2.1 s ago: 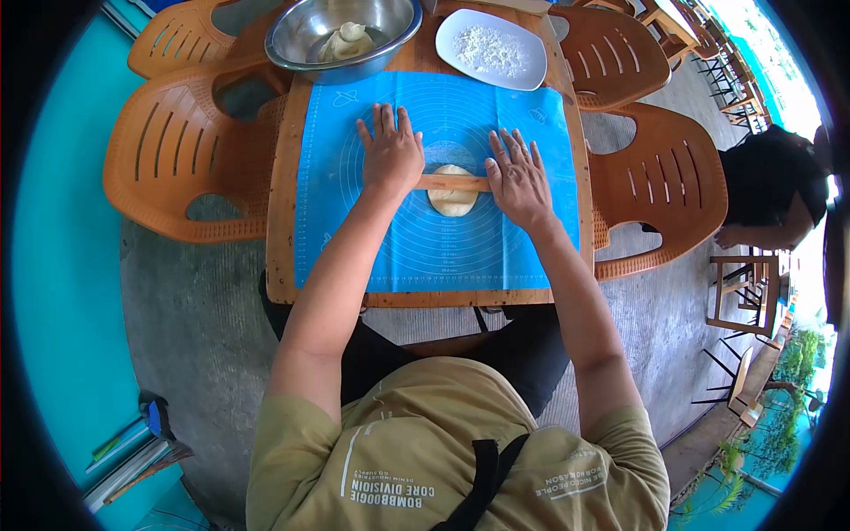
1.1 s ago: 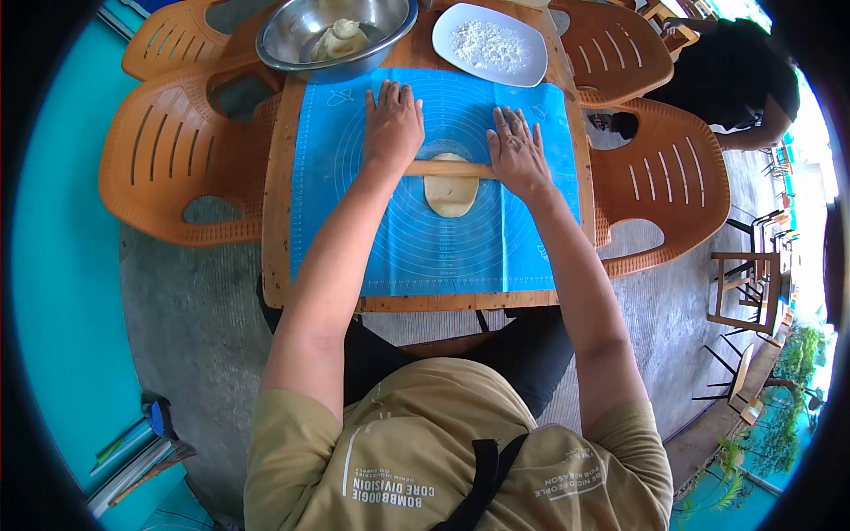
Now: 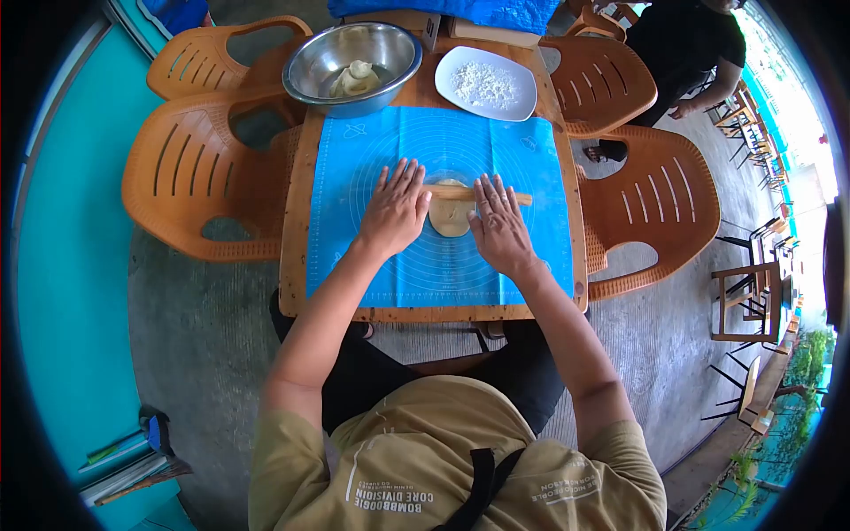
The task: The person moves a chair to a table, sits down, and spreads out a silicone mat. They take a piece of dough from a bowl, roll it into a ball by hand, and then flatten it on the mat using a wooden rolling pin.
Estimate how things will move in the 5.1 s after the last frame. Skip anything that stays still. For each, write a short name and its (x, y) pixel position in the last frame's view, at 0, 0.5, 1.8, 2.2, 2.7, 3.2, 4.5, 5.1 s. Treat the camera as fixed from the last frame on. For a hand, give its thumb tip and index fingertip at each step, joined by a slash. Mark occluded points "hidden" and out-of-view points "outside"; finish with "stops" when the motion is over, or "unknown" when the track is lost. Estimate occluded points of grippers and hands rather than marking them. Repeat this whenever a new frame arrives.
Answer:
wooden rolling pin: (465, 194) (467, 187) (465, 182) (463, 183) (463, 182) (455, 181) stops
left hand: (427, 189)/(419, 160) (430, 180)/(418, 152) (430, 165)/(417, 140) (433, 161)/(419, 140) (430, 159)/(417, 135) (455, 240)/(441, 200) (451, 225)/(436, 190) (458, 226)/(441, 194)

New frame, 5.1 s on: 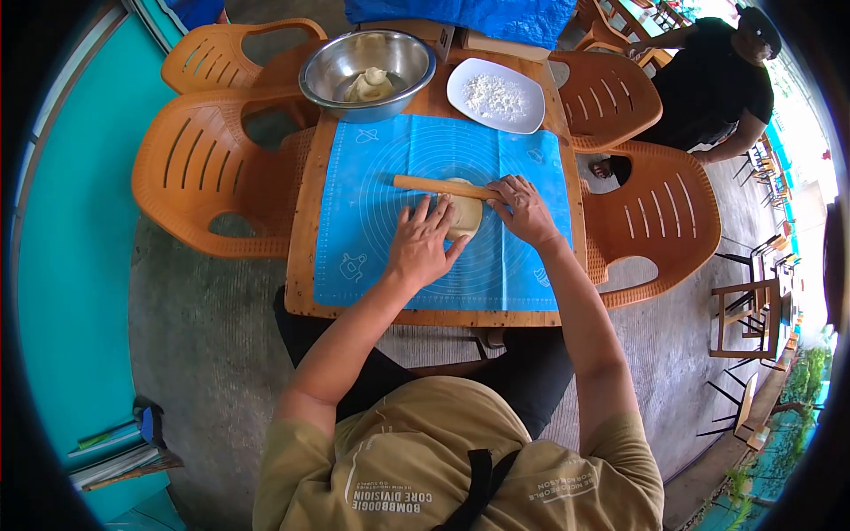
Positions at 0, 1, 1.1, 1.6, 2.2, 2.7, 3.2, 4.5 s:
wooden rolling pin: (460, 190) (466, 194) (463, 193) (460, 196) (462, 205) (466, 218) (493, 192) (422, 190)
left hand: (464, 233)/(449, 201) (469, 198)/(469, 184) (467, 197)/(467, 184) (463, 183)/(460, 178) (460, 183)/(457, 176) (460, 175)/(457, 173) (431, 156)/(439, 152) (418, 180)/(432, 172)
right hand: (493, 197)/(494, 183) (497, 203)/(492, 188) (496, 203)/(492, 189) (494, 206)/(492, 189) (497, 217)/(494, 200) (505, 223)/(500, 213) (518, 232)/(508, 222) (484, 101)/(494, 91)

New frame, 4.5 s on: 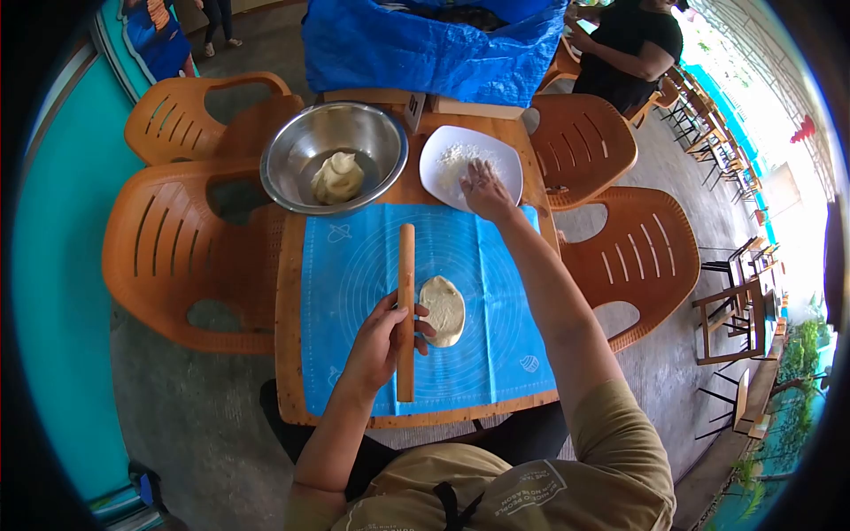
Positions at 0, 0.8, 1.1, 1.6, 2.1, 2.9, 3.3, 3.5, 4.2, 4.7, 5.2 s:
wooden rolling pin: (406, 312) (432, 294) (460, 325) (494, 335) (485, 308) (480, 321) (450, 367) (418, 355) (403, 348) (400, 328) (425, 353)
left hand: (401, 304)/(414, 288) (425, 286)/(434, 271) (456, 317)/(462, 295) (488, 344)/(496, 368) (482, 345)/(464, 339) (452, 333)/(469, 333) (429, 298)/(437, 307) (377, 290)/(389, 302) (376, 303)/(400, 314) (388, 315)/(408, 304) (429, 330)/(436, 328)
right hand: (460, 179)/(468, 164) (488, 259)/(460, 255) (453, 325)/(461, 285) (510, 257)/(487, 286) (481, 264)/(489, 274) (495, 281)/(470, 292) (439, 329)/(435, 352) (416, 366)/(438, 354) (431, 369)/(436, 382) (442, 363)/(437, 364) (440, 375)/(444, 337)

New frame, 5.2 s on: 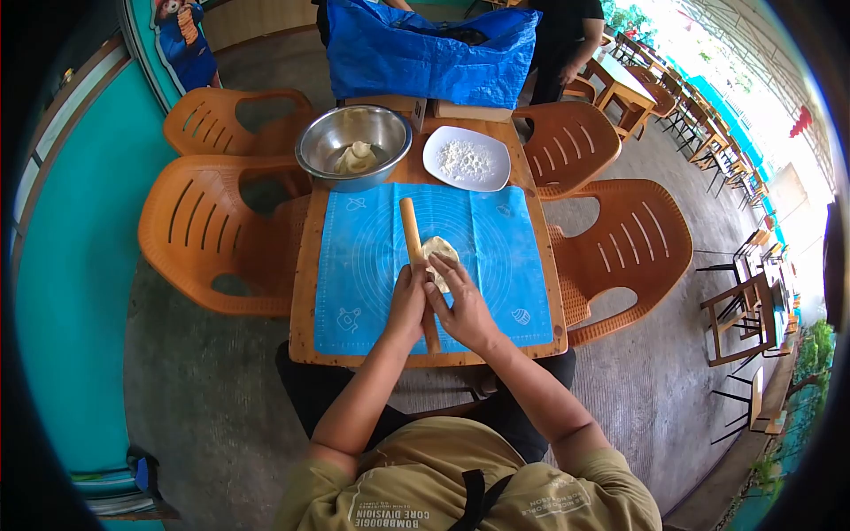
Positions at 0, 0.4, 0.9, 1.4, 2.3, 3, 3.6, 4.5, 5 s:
wooden rolling pin: (420, 273) (411, 287) (403, 285) (411, 284) (409, 253) (409, 277) (444, 299) (408, 259) (385, 259)
left hand: (424, 256)/(430, 260) (426, 288)/(409, 287) (417, 272)/(414, 279) (433, 283)/(428, 285) (425, 250)/(416, 252) (422, 279)/(406, 276) (449, 281)/(445, 291) (398, 267)/(418, 288) (374, 270)/(395, 286)
right hand: (430, 284)/(434, 254) (466, 292)/(464, 277) (455, 295)/(454, 282) (454, 296)/(451, 287) (460, 255)/(463, 256) (465, 283)/(470, 282) (453, 262)/(456, 252) (476, 201)/(475, 199) (461, 162)/(470, 153)

